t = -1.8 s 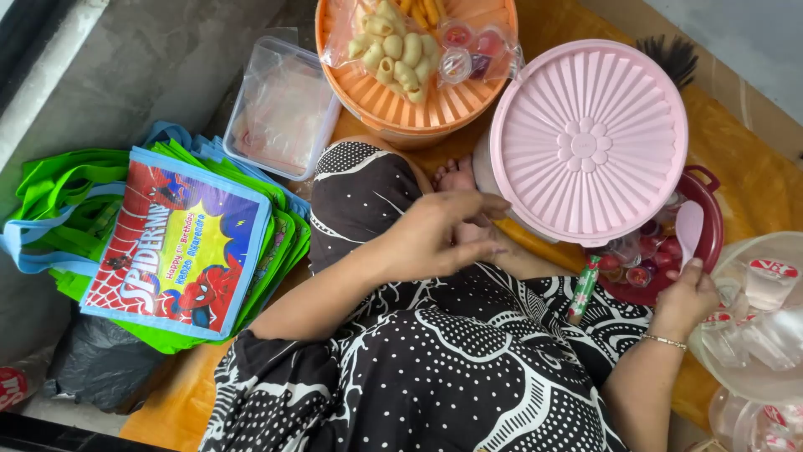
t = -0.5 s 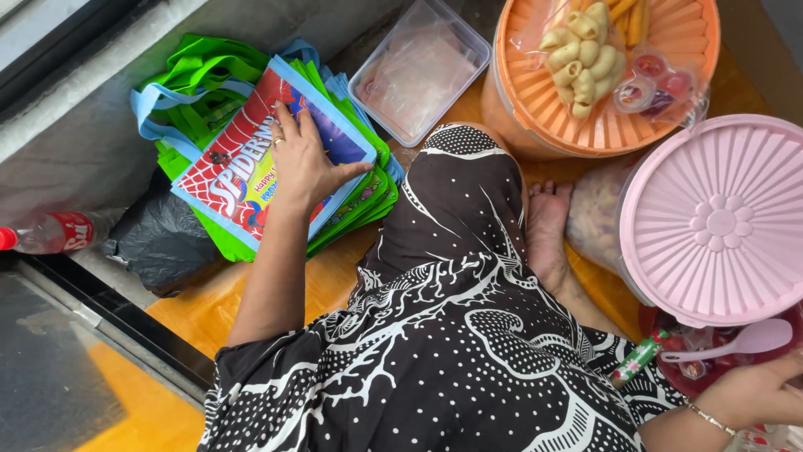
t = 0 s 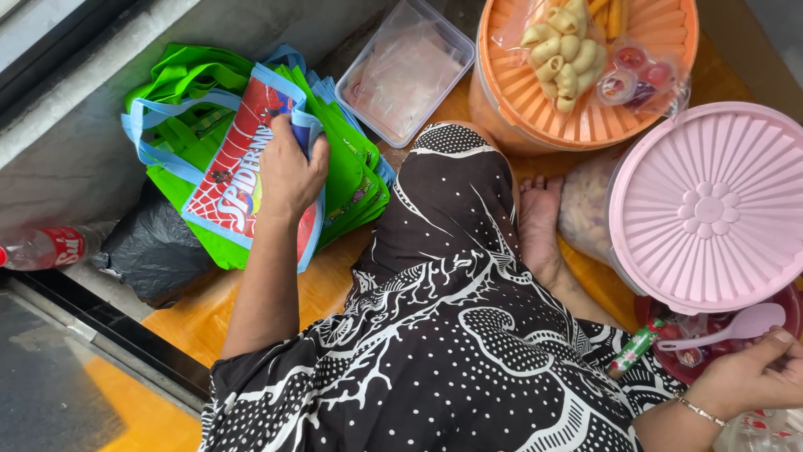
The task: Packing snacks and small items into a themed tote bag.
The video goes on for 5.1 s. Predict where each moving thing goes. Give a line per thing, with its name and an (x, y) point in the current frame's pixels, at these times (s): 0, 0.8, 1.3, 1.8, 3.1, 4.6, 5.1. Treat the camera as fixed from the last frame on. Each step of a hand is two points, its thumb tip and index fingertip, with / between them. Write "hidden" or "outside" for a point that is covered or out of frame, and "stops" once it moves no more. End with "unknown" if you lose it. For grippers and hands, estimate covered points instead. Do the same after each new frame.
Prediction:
blue Spider-Man tote bag: (257, 169) (535, 124) (718, 220) (695, 222) outside (724, 185) (743, 197)
dark feather duster: (640, 345) (640, 345) (657, 341) outside outside (788, 301) outside
left hand: (319, 137)/(294, 123) (544, 170)/(539, 156) (683, 197)/(658, 172) (636, 182)/(628, 202) outside (704, 217)/(695, 216) (690, 250)/(687, 246)
right hand: (785, 335)/(773, 331) outside (654, 339)/(683, 338) outside outside outside outside

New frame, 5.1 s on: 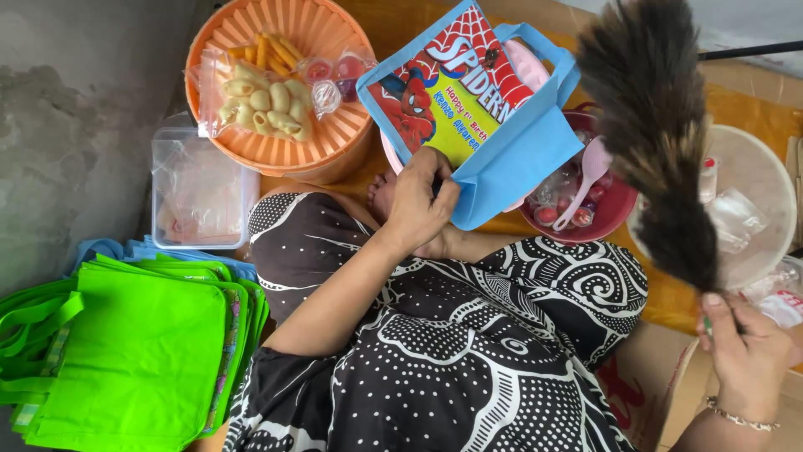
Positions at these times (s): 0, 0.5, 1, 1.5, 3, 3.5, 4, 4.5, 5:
blue Spider-Man tote bag: (467, 113) (467, 111) (476, 118) (479, 117) (492, 128) (504, 133) (491, 129) (487, 132) (491, 148)
dark feather duster: (655, 157) (661, 149) (590, 175) (591, 180) (658, 136) (643, 153) (646, 155) (637, 153) (627, 181)
left hand: (448, 183)/(444, 182) (463, 167)/(453, 164) (424, 96)/(405, 51) (424, 98)/(419, 62) (445, 124)/(438, 123) (467, 87)/(464, 28) (602, 148)/(571, 135) (593, 143)/(559, 136) (514, 141)/(534, 115)
right hand: (710, 296)/(698, 319) (686, 266)/(677, 267) (629, 281)/(631, 274) (633, 287)/(642, 279) (668, 245)/(674, 236) (648, 273)/(641, 272) (647, 279)/(642, 274) (642, 276)/(640, 269) (670, 313)/(663, 311)

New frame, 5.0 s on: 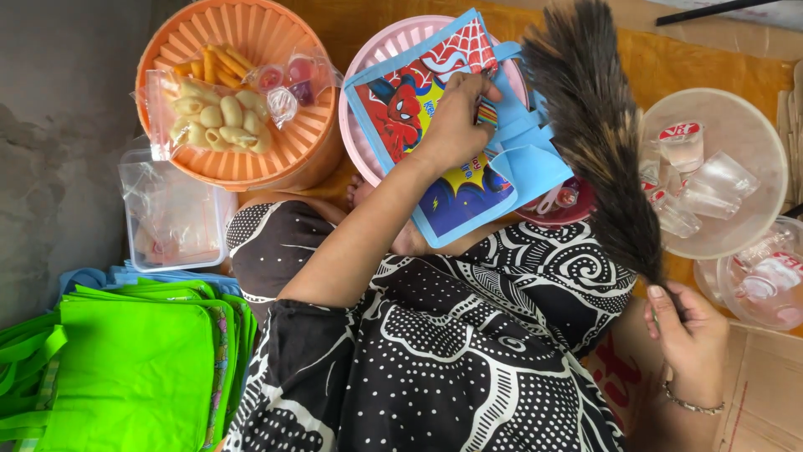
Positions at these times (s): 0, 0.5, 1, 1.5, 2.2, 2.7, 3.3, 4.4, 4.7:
blue Spider-Man tote bag: (458, 138) (503, 139) (540, 157) (526, 160) (497, 65) (486, 35) (513, 14) (664, 121) (645, 84)
dark feather duster: (602, 157) (716, 109) (710, 78) (790, 76) (705, 125) (537, 208) (503, 182) (518, 204) (517, 194)
left hand: (480, 128)/(498, 100) (508, 142)/(519, 123) (502, 154)/(520, 114) (531, 220)/(531, 194) (444, 30)/(443, 35) (546, 105)/(591, 66) (470, 71)/(541, 27) (472, 195)/(447, 168) (472, 141)/(475, 108)
right hand: (655, 289)/(648, 287) (628, 223)/(638, 238) (583, 161)/(600, 175) (649, 168)/(667, 164) (618, 266)/(600, 270) (551, 260)/(555, 269) (525, 257)/(528, 266) (523, 215)/(520, 223) (538, 211)/(541, 213)

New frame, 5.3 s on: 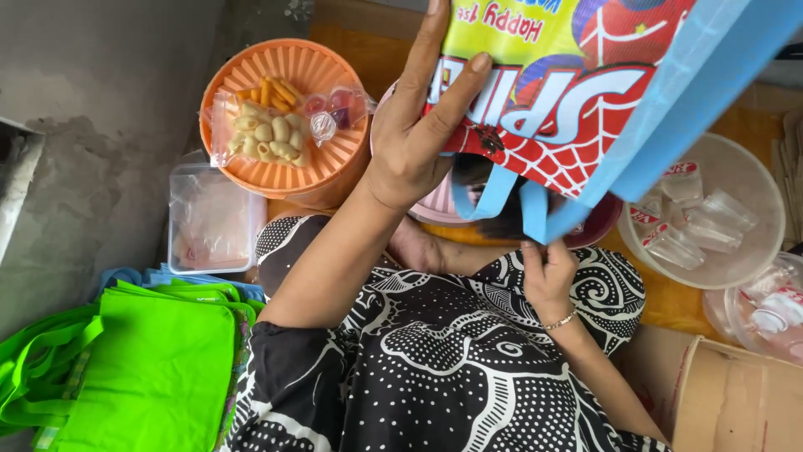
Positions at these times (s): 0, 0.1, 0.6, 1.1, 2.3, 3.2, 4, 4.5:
blue Spider-Man tote bag: (590, 82) (590, 84) (366, 61) (366, 93) (476, 159) (494, 144) (482, 141) (493, 144)
dark feather duster: (502, 207) (560, 212) (468, 197) (488, 180) (500, 268) stops
left hand: (480, 103)/(478, 61) (491, 118)/(495, 70) (342, 33)/outside (362, 59)/(355, 36) (416, 63)/(408, 63) (386, 121)/(384, 92) (345, 75)/(346, 52) (377, 111)/(391, 107)
right hand: (527, 240)/(529, 248) (550, 232)/(540, 243) (554, 261)/(575, 268) (573, 256)/(599, 265) (522, 234)/(535, 174) (595, 28)/(587, 8) (492, 153)/(507, 133) (434, 148)/(459, 136)

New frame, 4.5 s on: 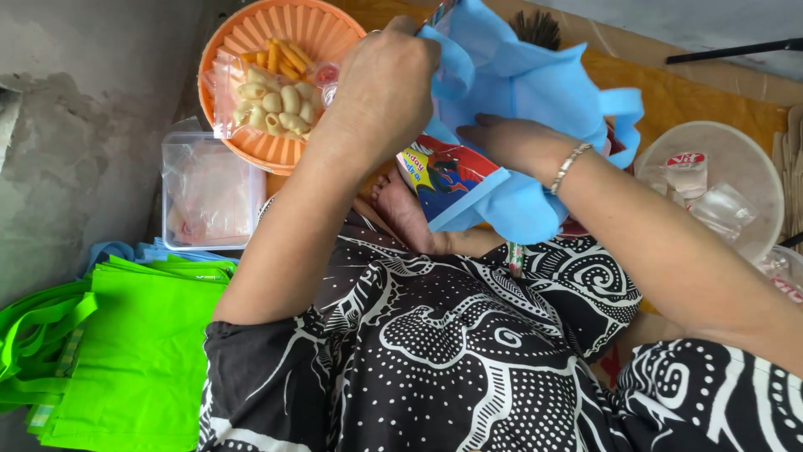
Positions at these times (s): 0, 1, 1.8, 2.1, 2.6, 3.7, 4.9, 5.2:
blue Spider-Man tote bag: (521, 126) (528, 136) (509, 130) (510, 123) (513, 155) (498, 118) (505, 124) (506, 124)
packet of pale shell snacks: (271, 104) (271, 104) (265, 139) (415, 299) (509, 104) (439, 104) (441, 98) (442, 94)
packet of jelly cups: (326, 82) (326, 82) (326, 82) (326, 82) (326, 82) (326, 82) (338, 90) (376, 260)
left hand: (404, 85)/(419, 81) (409, 103)/(431, 69) (408, 101)/(420, 67) (410, 100)/(418, 63) (423, 95)/(441, 54) (418, 88)/(426, 46) (421, 81)/(426, 38) (413, 75)/(425, 45)
right hand: (456, 127)/(478, 114) (341, 259)/(325, 238) (304, 184)/(301, 141) (439, 323)/(442, 306) (493, 155)/(511, 22) (500, 205)/(525, 243) (338, 133)/(355, 124) (394, 249)/(384, 242)

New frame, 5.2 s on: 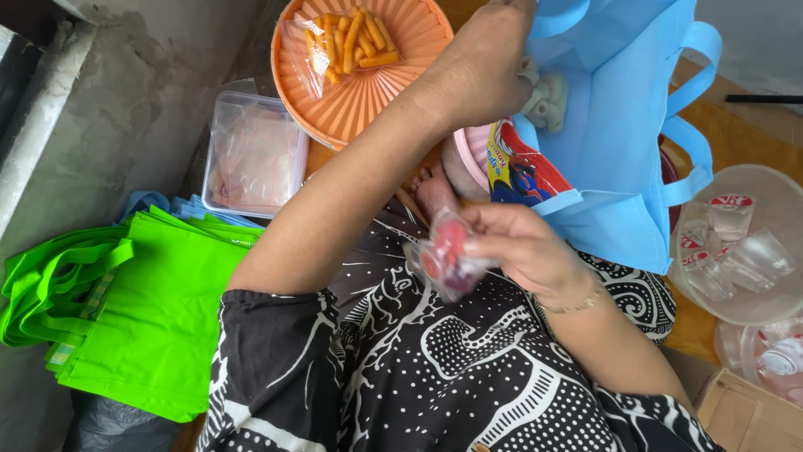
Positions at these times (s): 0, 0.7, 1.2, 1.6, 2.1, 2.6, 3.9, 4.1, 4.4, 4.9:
blue Spider-Man tote bag: (596, 138) (602, 158) (585, 151) (580, 149) (579, 145) (583, 143) (596, 133) (552, 140) (541, 149) (592, 114)
packet of pale shell snacks: (545, 98) (549, 124) (546, 127) (529, 124) (518, 115) hidden (509, 112) (508, 107) (517, 98) hidden
packet of jelly cups: (449, 255) (591, 114) (578, 115) (566, 115) (549, 116) (547, 119) (563, 112) (561, 112) (575, 113) hidden
packet of orange stick snacks: (345, 44) (345, 44) (345, 44) (345, 44) (345, 44) (345, 44) (543, 158) (507, 159) (526, 143) (562, 113)
left hand: (507, 74)/(528, 44) (514, 115)/(538, 83) (519, 125)/(539, 90) (516, 128)/(530, 84) (493, 94)/(524, 41) (513, 76)/(527, 41) (482, 141)/(517, 38) (480, 132)/(509, 35) (497, 110)/(510, 48) unknown
right hand: (463, 247)/(451, 238) (587, 119)/(582, 97) (575, 136)/(570, 122) (558, 126)/(548, 108) (582, 124)/(571, 127) (312, 120)/(327, 64) (538, 189)/(548, 127) (493, 185)/(501, 129) (498, 167)/(502, 118) (549, 117)/(541, 72)

